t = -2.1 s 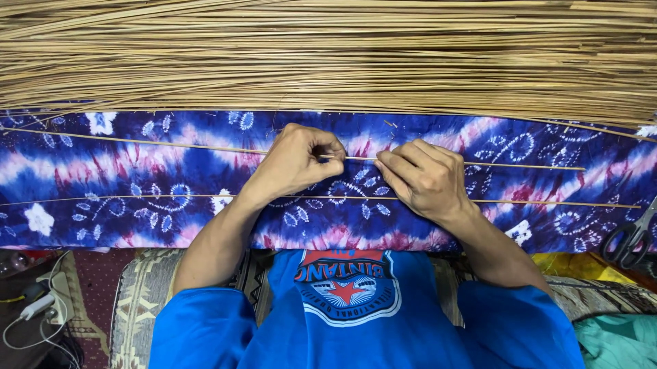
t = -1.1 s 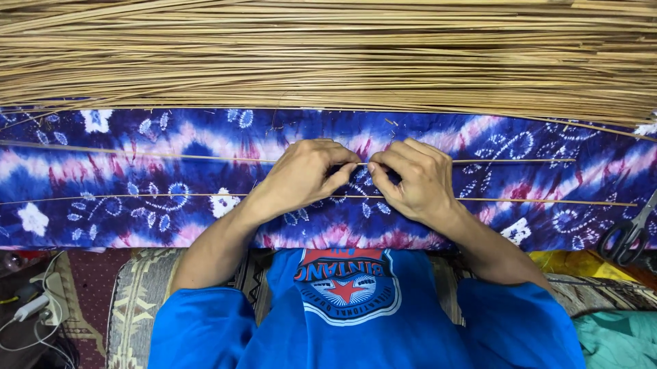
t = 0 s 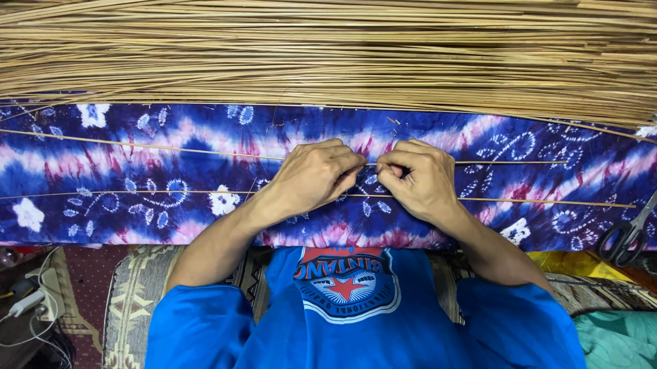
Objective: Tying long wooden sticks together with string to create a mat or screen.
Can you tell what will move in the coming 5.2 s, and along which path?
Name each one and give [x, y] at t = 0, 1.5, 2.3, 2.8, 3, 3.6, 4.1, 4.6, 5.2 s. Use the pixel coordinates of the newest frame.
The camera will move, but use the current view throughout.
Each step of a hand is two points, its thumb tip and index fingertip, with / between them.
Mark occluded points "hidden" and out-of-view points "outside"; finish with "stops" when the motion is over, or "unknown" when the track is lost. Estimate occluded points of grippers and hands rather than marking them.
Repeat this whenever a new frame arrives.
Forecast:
left hand: [356, 166]/[356, 168] [355, 160]/[352, 165] [353, 159]/[349, 165] [352, 160]/[347, 168] [351, 161]/[346, 167] [349, 161]/[351, 161] [349, 161]/[349, 161] [351, 164]/[350, 165] [346, 160]/[339, 165]

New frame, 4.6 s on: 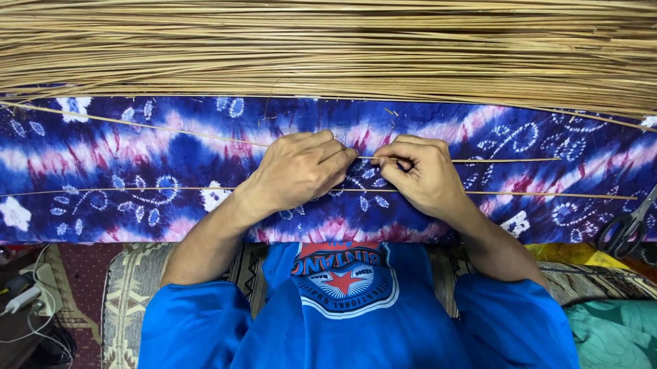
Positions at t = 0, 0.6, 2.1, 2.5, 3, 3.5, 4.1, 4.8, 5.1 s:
left hand: [347, 158]/[345, 159] [341, 154]/[334, 159] [338, 160]/[335, 160] [341, 160]/[335, 163] [341, 160]/[334, 162] [336, 163]/[335, 163] [330, 159]/[332, 160] [322, 160]/[324, 159] [322, 160]/[324, 158]
right hand: [383, 162]/[375, 162] [390, 161]/[373, 154] [369, 157]/[366, 154] [368, 158]/[367, 157] [371, 154]/[368, 156] [368, 157]/[367, 159] [389, 141]/[387, 142] [430, 113]/[432, 107] [426, 115]/[426, 135]

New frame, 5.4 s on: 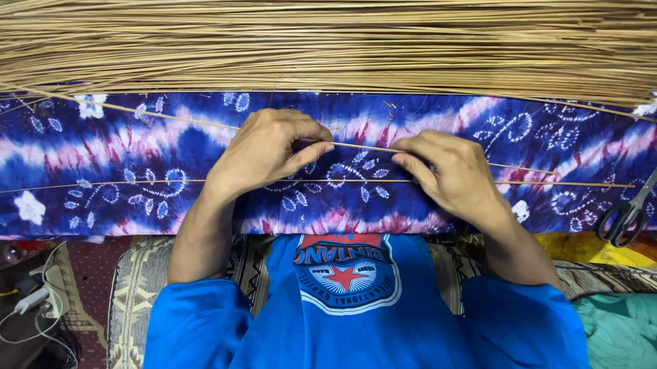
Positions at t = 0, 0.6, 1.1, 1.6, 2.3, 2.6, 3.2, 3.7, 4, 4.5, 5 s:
long thin wooden stick: [275, 134] [293, 157] [336, 152] [351, 151] [353, 157] [351, 157] stops
left hand: [323, 146]/[326, 145] [263, 163]/[263, 163] [290, 155]/[284, 156] [303, 151]/[303, 152] [314, 151]/[312, 151] [313, 152]/[316, 153] [315, 152]/[314, 143] [323, 156]/[321, 155] [321, 154]/[320, 156] [322, 160]/[319, 159] [318, 161]/[321, 160]
right hand: [399, 153]/[396, 146] [421, 154]/[417, 153] [407, 161]/[413, 152] [381, 156]/[380, 155] [371, 157]/[368, 157] [371, 160]/[370, 162] [371, 157]/[368, 156] [371, 163]/[367, 158] [370, 161]/[365, 158] [368, 163]/[363, 159] [373, 158]/[370, 157]

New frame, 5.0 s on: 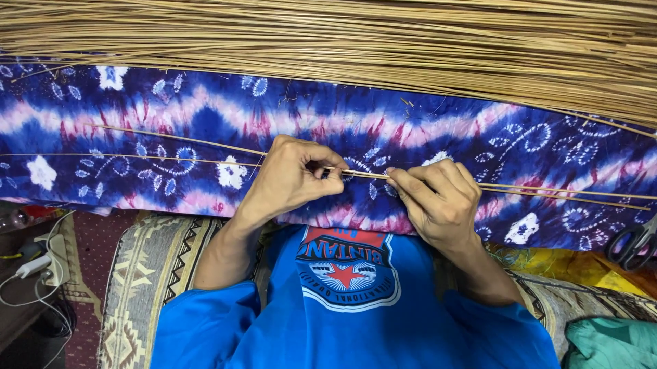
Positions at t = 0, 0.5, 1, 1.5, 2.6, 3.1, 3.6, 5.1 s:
left hand: [337, 175]/[341, 174] [345, 175]/[345, 172] [338, 171]/[346, 172] [339, 175]/[346, 167] [348, 171]/[344, 160] [338, 158]/[344, 159] [326, 140]/[330, 144] [345, 173]/[353, 171]
right hand: [395, 174]/[391, 173] [396, 174]/[393, 173] [396, 173]/[393, 174] [398, 172]/[394, 171] [401, 165]/[398, 164] [402, 165]/[399, 163] [404, 164]/[400, 164] [378, 170]/[376, 171]

